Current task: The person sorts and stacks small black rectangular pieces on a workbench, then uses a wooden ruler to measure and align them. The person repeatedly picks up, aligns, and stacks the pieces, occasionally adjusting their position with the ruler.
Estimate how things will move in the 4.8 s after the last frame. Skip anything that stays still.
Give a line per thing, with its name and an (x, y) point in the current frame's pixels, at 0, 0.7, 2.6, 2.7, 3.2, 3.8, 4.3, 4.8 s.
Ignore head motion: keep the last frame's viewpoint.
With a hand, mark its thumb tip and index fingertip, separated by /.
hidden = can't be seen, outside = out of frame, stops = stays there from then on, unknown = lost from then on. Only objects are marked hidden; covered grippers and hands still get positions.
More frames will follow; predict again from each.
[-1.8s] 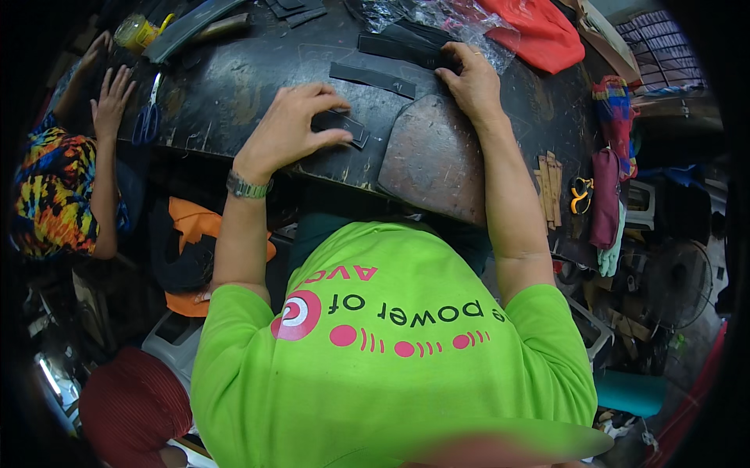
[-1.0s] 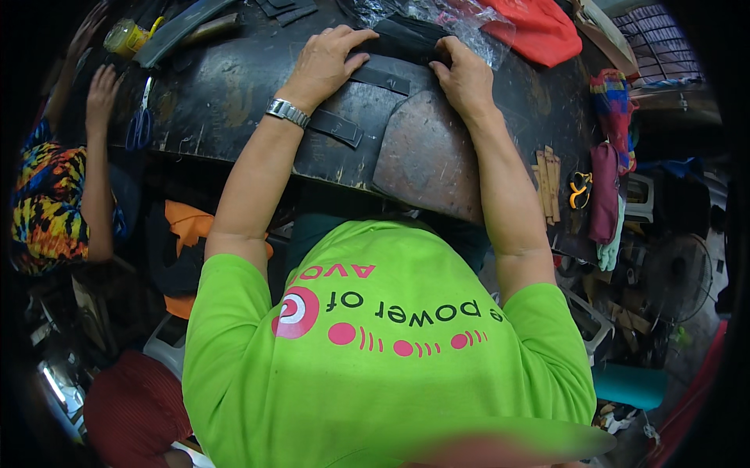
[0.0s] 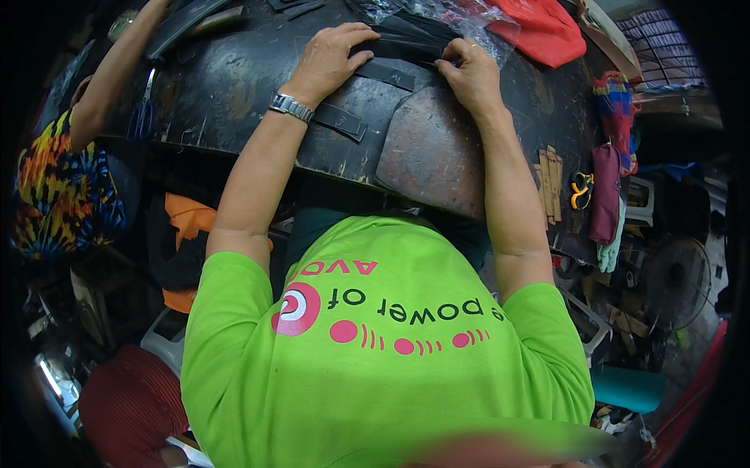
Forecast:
black rectangular strip: (401, 49) (394, 70) (323, 109) (330, 110) (330, 110) (330, 110) hidden hidden
black rectangular strip: hidden (394, 45) (394, 45) (394, 45) (399, 47) (399, 48) (332, 97) (336, 116)
left hand: (368, 53)/(373, 34) (307, 95)/(308, 88) (301, 91)/(298, 77) (326, 70)/(322, 50) (372, 50)/(369, 31) (370, 55)/(366, 39) (306, 72)/(304, 68) (332, 137)/(344, 101)
right hand: (439, 60)/(446, 54) (423, 61)/(425, 54) (431, 56)/(433, 44) (444, 57)/(445, 40) (436, 59)/(438, 42) (435, 59)/(443, 47) (384, 101)/(379, 88) (387, 90)/(384, 73)

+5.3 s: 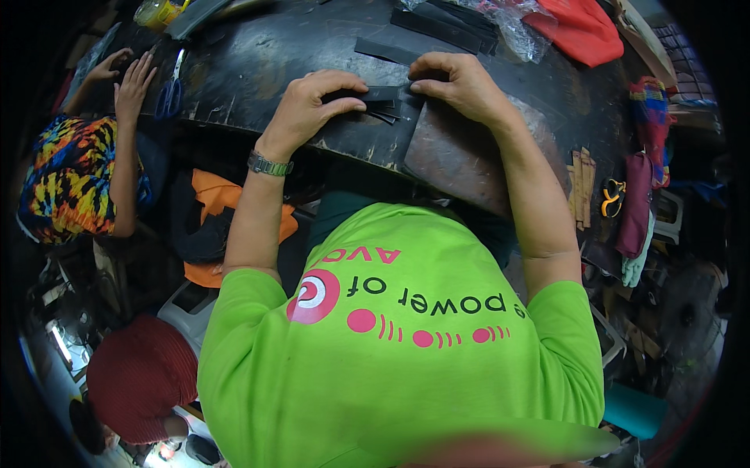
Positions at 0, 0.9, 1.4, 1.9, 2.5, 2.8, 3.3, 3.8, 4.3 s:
black rectangular strip: (363, 92) (361, 80) (354, 75) (355, 81) (358, 67) (357, 85) (353, 95) stops
left hand: (360, 102)/(361, 83) (358, 105)/(362, 81) (357, 105)/(362, 76) (357, 96)/(363, 75) (350, 86)/(350, 46) (357, 114)/(364, 56) (390, 56)/(400, 24) (410, 41)/(426, 14) (305, 51)/(302, 28)
right hand: (415, 87)/(410, 73) (415, 86)/(409, 70) (413, 85)/(406, 67) (415, 88)/(410, 70) (383, 110)/(381, 97) (432, 62)/(439, 55) (463, 51)/(468, 31) (466, 48)/(463, 33) (466, 47)/(469, 32)

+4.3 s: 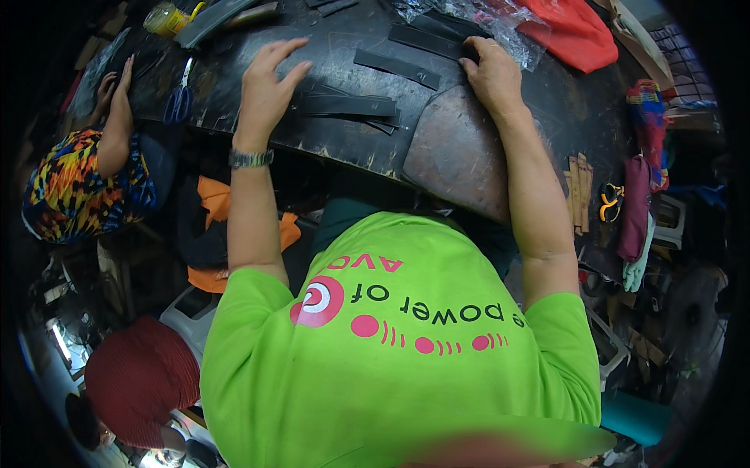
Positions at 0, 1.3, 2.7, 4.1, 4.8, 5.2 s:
black rectangular strip: (428, 42) (428, 30) (362, 73) (356, 99) (345, 98) (346, 104)
left hand: (309, 62)/(306, 40) (352, 106)/(355, 80) (346, 80)/(353, 72) (304, 90)/(303, 73) (321, 116)/(329, 78) (323, 121)/(332, 81)
right hand: (463, 58)/(466, 43) (455, 55)/(456, 44) (410, 78)/(405, 66) (400, 92)/(391, 79) (381, 124)/(370, 82) (384, 122)/(369, 83)

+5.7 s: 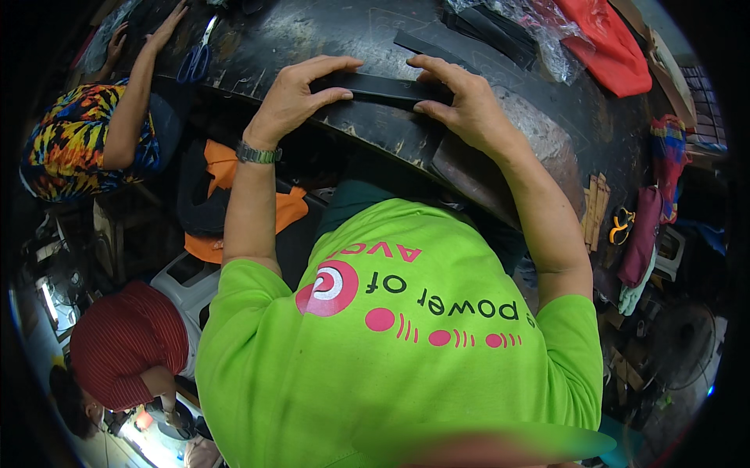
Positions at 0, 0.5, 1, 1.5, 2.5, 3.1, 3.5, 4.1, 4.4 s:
left hand: (348, 97)/(357, 61) (347, 97)/(359, 71) (348, 99)/(358, 83) (337, 118)/(350, 111) (338, 80)/(346, 68) (376, 107)/(392, 62) (370, 98)/(384, 76) (419, 35)/(433, 13) (454, 28)/(469, 12)
right hand: (420, 107)/(410, 59) (421, 108)/(412, 71) (422, 109)/(417, 82) (428, 125)/(420, 109) (439, 84)/(431, 67) (416, 109)/(409, 71) (415, 111)/(402, 86) (508, 47)/(512, 33) (528, 51)/(530, 38)

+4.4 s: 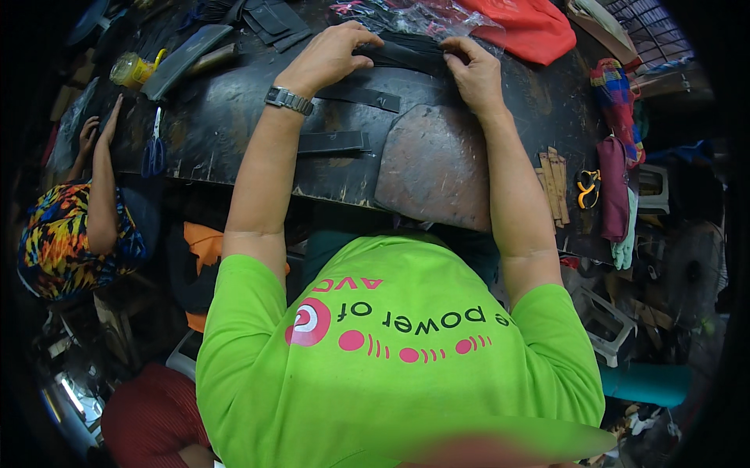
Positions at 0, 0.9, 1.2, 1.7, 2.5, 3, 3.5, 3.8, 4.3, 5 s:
black rectangular strip: (404, 56) (390, 55) (390, 58) (383, 67) (350, 98) (367, 103) (367, 103) hidden hidden hidden
black rectangular strip: hidden hidden hidden hidden (399, 71) (394, 75) (377, 68) (345, 106) stops
black rectangular strip: hidden hidden hidden hidden hidden hidden hidden (398, 65) (393, 68) (393, 83)
left hand: (368, 62)/(377, 41) (348, 58)/(354, 37) (368, 70)/(380, 38) (370, 69)/(379, 47) (340, 89)/(337, 84) (377, 83)/(391, 58) (370, 75)/(377, 61) (343, 94)/(345, 86) (363, 75)/(366, 53) (364, 84)/(370, 68)
right hand: (442, 57)/(441, 43) (417, 72)/(420, 53) (419, 74)/(421, 61) (413, 79)/(404, 73) (380, 109)/(375, 95) (427, 89)/(431, 76) (407, 85)/(408, 74) (385, 106)/(385, 98) (423, 78)/(422, 60) (423, 92)/(423, 77)

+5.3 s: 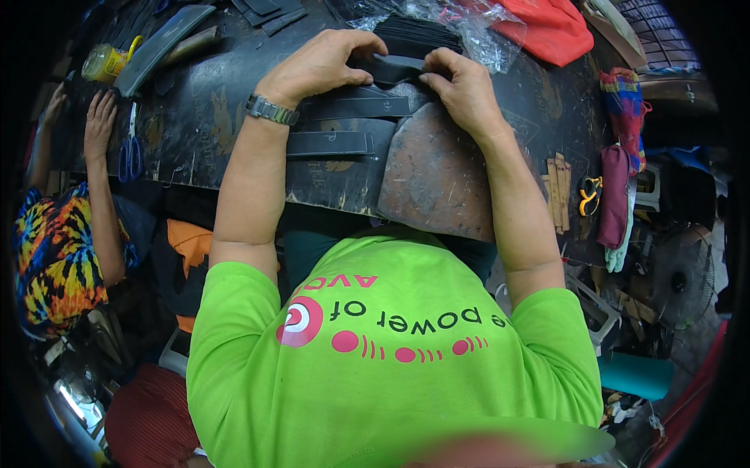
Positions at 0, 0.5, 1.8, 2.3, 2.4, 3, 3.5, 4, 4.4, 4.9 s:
black rectangular strip: (394, 67) (351, 101) (368, 87) (368, 87) (368, 87) hidden hidden hidden hidden hidden
black rectangular strip: hidden (404, 48) (404, 49) (402, 52) (397, 52) (368, 89) stops
black rectangular strip: hidden hidden hidden hidden hidden (401, 48) (401, 48) (401, 54) (399, 58) (384, 65)
left hand: (372, 76)/(377, 58) (323, 80)/(334, 56) (361, 62)/(375, 25) (374, 63)/(377, 49) (367, 61)/(371, 42) (352, 76)/(350, 70) (354, 59)/(367, 26) (359, 51)/(369, 21) (355, 56)/(363, 43) (348, 58)/(351, 50)
right hand: (423, 76)/(424, 65) (379, 104)/(378, 89) (444, 62)/(456, 57) (431, 77)/(436, 69) (427, 78)/(434, 70) (408, 97)/(415, 96) (438, 68)/(440, 50) (440, 62)/(445, 48) (436, 70)/(441, 48) (422, 73)/(424, 65)

